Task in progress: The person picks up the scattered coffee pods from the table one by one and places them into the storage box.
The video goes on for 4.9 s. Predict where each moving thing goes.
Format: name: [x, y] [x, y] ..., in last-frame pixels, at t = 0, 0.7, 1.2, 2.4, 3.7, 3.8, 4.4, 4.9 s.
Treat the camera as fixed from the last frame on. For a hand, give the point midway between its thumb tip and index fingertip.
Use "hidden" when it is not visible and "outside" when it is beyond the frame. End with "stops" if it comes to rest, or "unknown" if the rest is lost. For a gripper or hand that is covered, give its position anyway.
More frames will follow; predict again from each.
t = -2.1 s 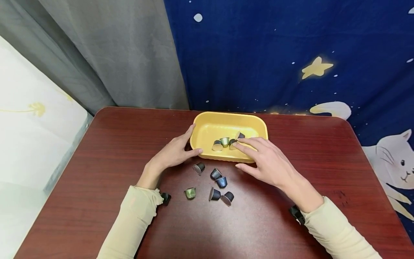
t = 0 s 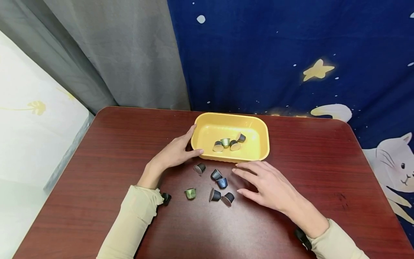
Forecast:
black coffee pod: [228, 199] [228, 199] [228, 199] [228, 199] [232, 193] [233, 190] [236, 176] [239, 164]
right hand: [232, 182] [227, 193] [224, 199] [222, 201] [227, 194] [228, 191] [233, 177] [236, 164]

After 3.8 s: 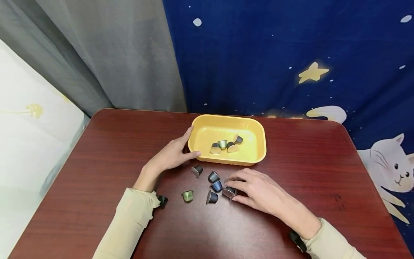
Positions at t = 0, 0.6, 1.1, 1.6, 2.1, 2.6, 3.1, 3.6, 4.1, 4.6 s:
black coffee pod: [230, 192] [233, 178] [236, 165] [239, 154] [240, 150] stops
right hand: [225, 193] [230, 178] [233, 165] [234, 155] [236, 150] [238, 146] stops

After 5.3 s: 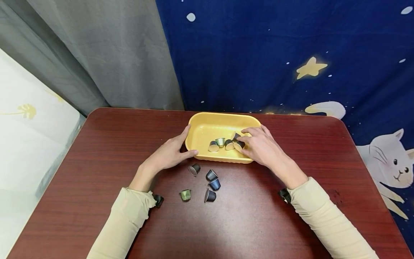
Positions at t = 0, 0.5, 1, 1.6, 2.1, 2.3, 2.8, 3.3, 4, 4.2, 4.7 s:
right hand: [236, 146] [236, 145] [236, 142] [238, 140] [244, 139] [246, 140] [250, 142] [253, 143] stops

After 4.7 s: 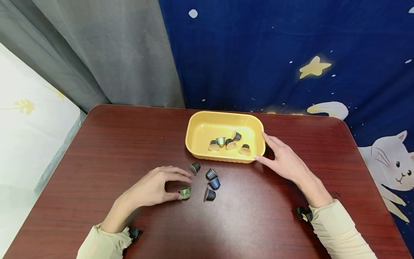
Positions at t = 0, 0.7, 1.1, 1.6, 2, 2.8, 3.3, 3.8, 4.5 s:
green coffee pod: [185, 194] [185, 194] [186, 196] [187, 197] [187, 197] [188, 193] [189, 190] [191, 184] [192, 172]
left hand: [183, 191] [184, 195] [185, 198] [185, 201] [185, 200] [187, 196] [188, 192] [190, 185] [191, 173]

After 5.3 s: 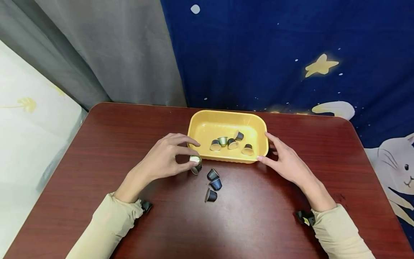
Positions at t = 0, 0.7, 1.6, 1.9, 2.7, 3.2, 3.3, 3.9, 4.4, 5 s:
green coffee pod: [195, 160] [200, 149] [203, 142] [205, 140] [210, 137] [214, 138] [214, 139] [215, 138] [213, 138] [210, 139]
left hand: [193, 161] [198, 150] [201, 142] [203, 141] [208, 137] [212, 139] stops

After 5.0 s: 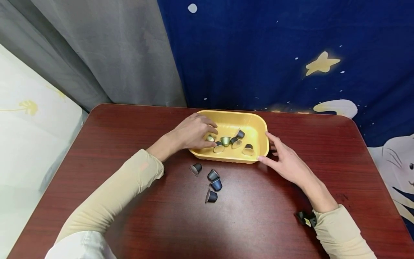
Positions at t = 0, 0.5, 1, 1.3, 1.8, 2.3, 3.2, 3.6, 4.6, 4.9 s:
left hand: [213, 140] [211, 140] [210, 141] [210, 142] [208, 146] [205, 150] [199, 159] [196, 163] [189, 169] [189, 170]

